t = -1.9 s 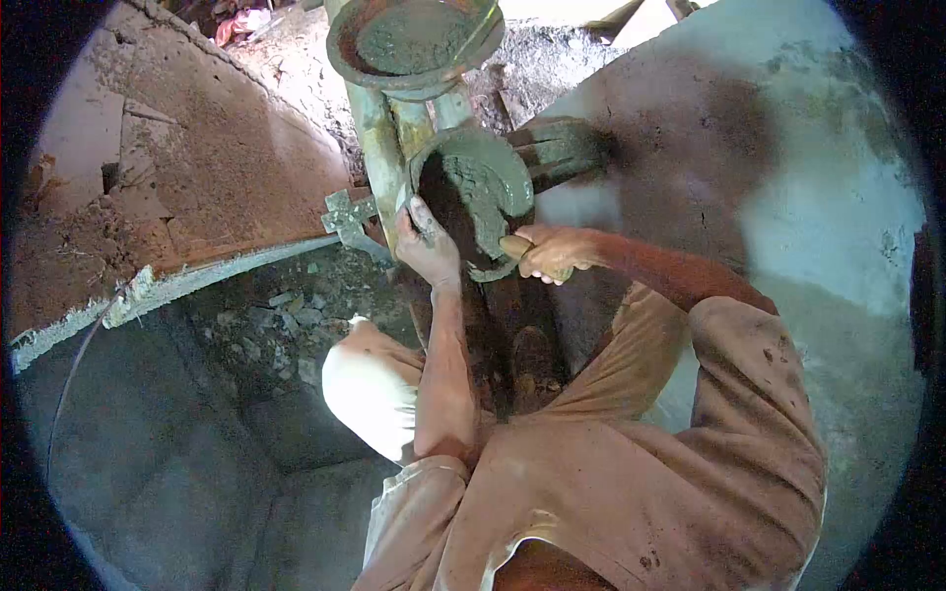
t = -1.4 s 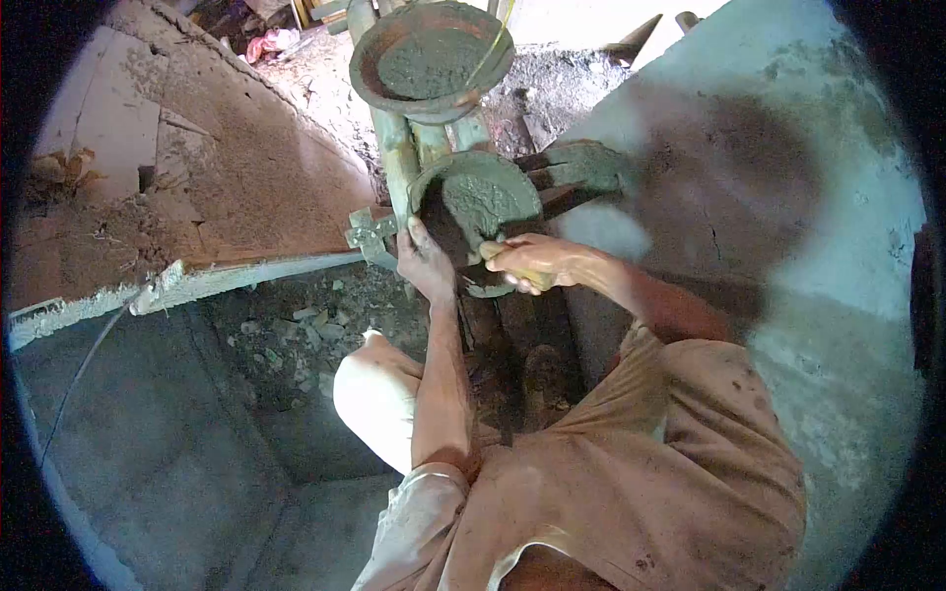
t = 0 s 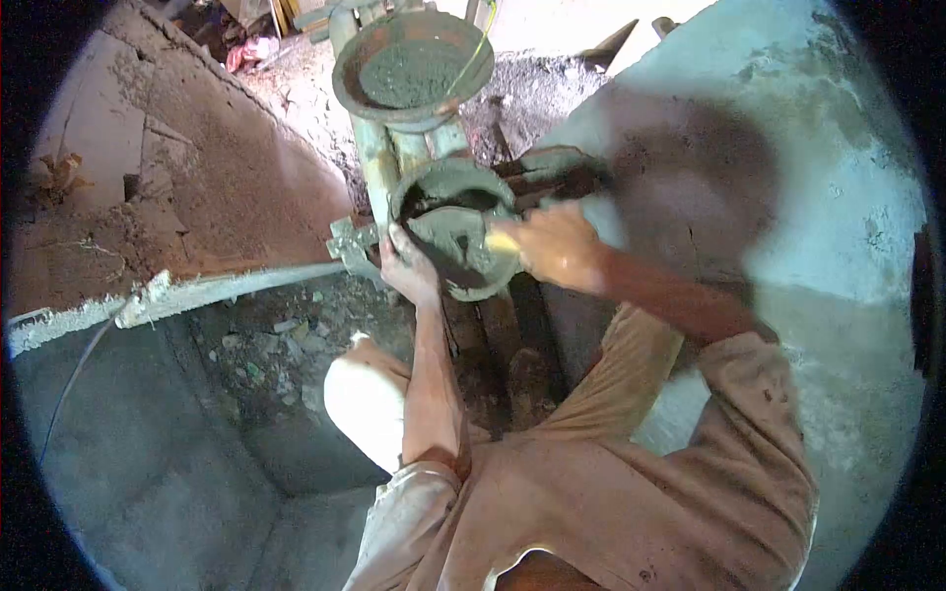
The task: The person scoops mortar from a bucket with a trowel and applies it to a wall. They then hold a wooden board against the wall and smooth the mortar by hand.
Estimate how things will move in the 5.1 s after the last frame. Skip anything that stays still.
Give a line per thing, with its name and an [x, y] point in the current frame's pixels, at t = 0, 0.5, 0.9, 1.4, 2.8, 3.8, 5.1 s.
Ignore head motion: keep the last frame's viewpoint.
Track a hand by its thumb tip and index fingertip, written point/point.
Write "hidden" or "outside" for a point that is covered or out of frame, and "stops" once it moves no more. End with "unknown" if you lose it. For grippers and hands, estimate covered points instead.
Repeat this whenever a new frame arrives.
round mortar bucket: [455, 229] [453, 227] [450, 226] [442, 230] [434, 232] [434, 232] [447, 221]
steel trowel with yellow wooden handle: [464, 236] [471, 240] [473, 263] [462, 251] [473, 198] [500, 149] [538, 185]
left hand: [395, 224]/[392, 223] [392, 222]/[387, 221] [385, 225]/[384, 226] [374, 228]/[375, 229] [362, 234]/[366, 236] [375, 251]/[364, 254] [426, 253]/[411, 239]
right hand: [524, 247]/[505, 226] [530, 248]/[515, 224] [513, 286]/[512, 278] [516, 272]/[503, 242] [513, 235]/[505, 214] [563, 258]/[552, 205] [575, 229]/[586, 207]

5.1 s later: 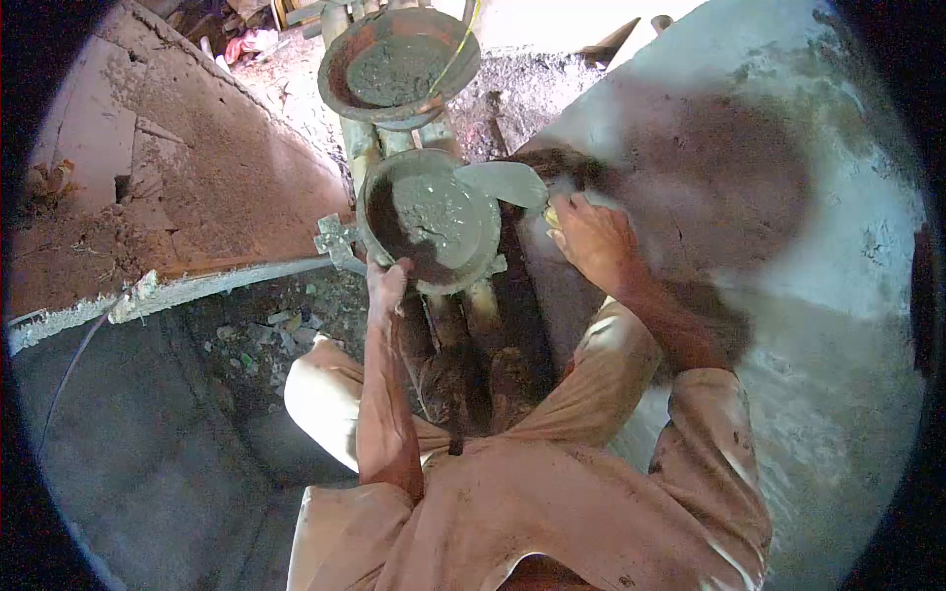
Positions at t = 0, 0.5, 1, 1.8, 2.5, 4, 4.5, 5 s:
round mortar bucket: [429, 220] [425, 242] outside hidden hidden hidden hidden hidden
steel trowel with yellow wooden handle: [516, 186] [567, 226] [713, 573] hidden hidden hidden hidden hidden
left hand: [406, 252]/[392, 237] [397, 291]/[388, 280] outside unknown
right hand: [553, 231]/[565, 210] [616, 297]/[624, 263] outside/[747, 578] unknown

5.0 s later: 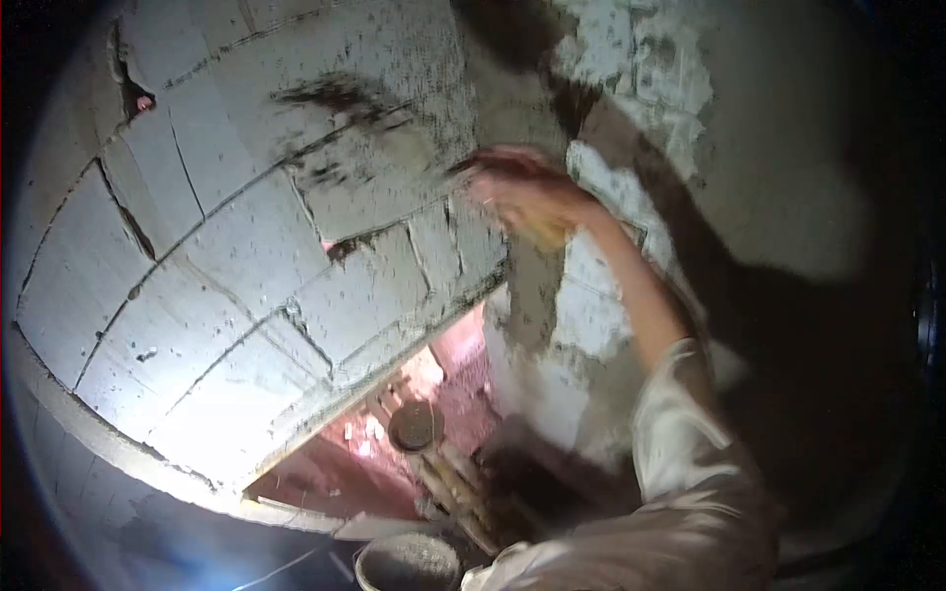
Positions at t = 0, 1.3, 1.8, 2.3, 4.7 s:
round mortar bucket: hidden [483, 501] [413, 545] [400, 563] [398, 557]
steel trowel with yellow wooden handle: hidden [500, 504] [255, 478] [736, 181] [749, 281]

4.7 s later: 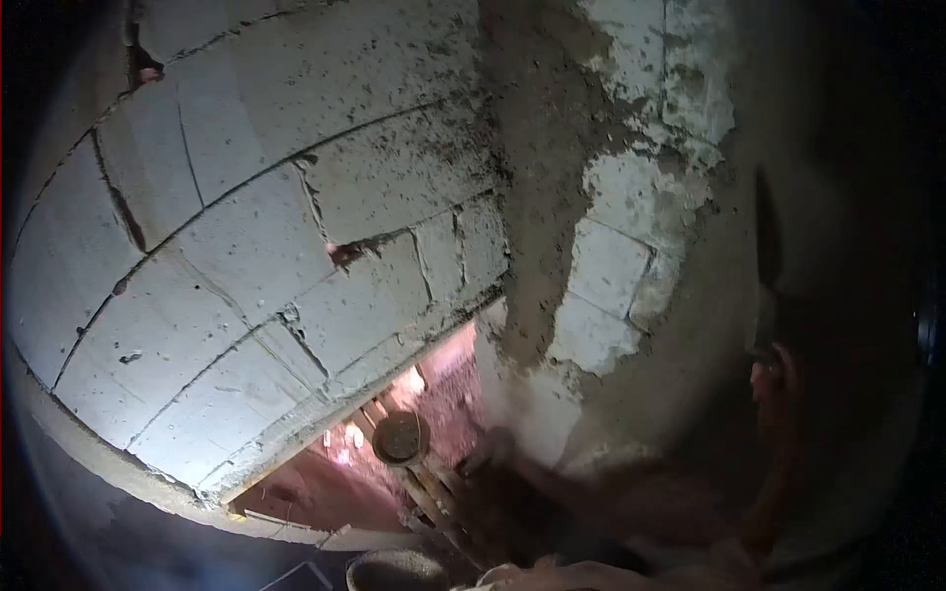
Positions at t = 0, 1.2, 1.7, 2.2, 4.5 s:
round mortar bucket: [396, 573] [483, 520] [436, 546] [392, 566] [395, 560]
steel trowel with yellow wooden handle: [754, 303] [504, 509] [618, 427] [747, 278] [699, 402]
left hand: outside/[369, 585] [455, 539]/[451, 525] unknown
right hand: [757, 362]/[767, 341] [545, 528]/[545, 518] unknown

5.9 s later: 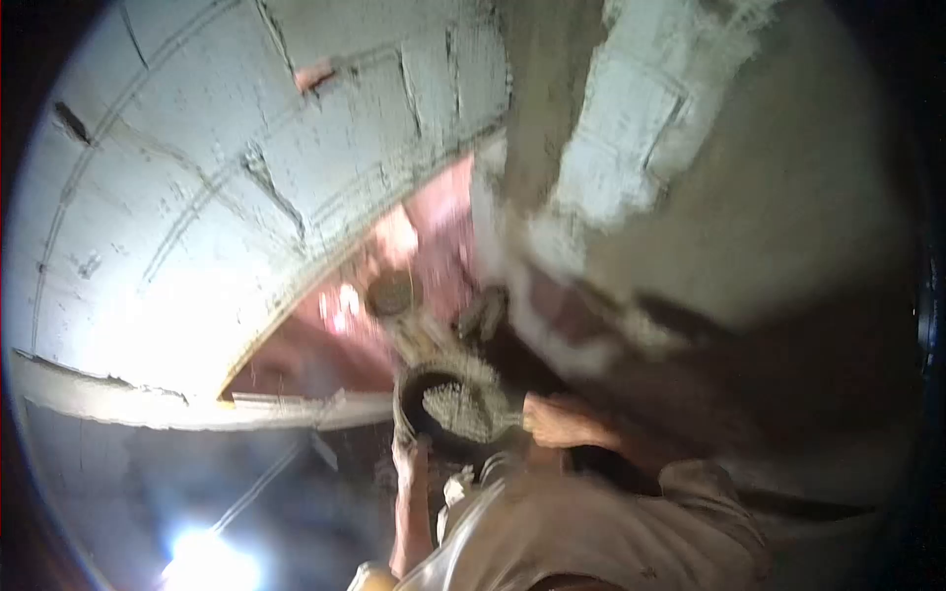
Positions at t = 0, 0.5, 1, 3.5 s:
round mortar bucket: [451, 411] [414, 430] [385, 445] hidden
steel trowel with yellow wooden handle: [476, 412] [621, 332] [778, 212] hidden

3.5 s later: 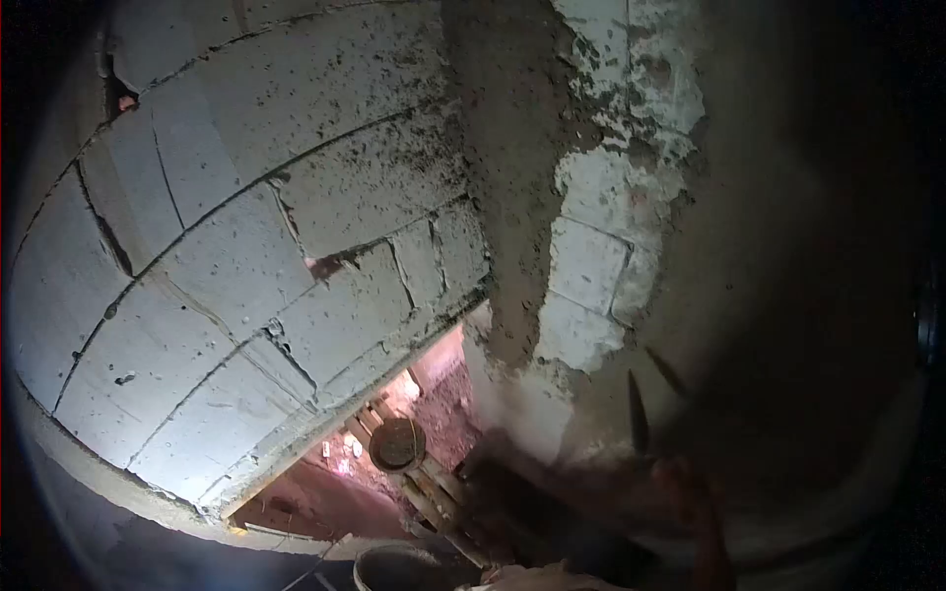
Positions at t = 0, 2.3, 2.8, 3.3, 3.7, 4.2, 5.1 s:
round mortar bucket: hidden [444, 541] [448, 531] [453, 521] [457, 512] [530, 497] [443, 537]
steel trowel with yellow wooden handle: hidden [452, 483] [495, 500] [528, 510] [550, 516] [549, 521] [440, 479]

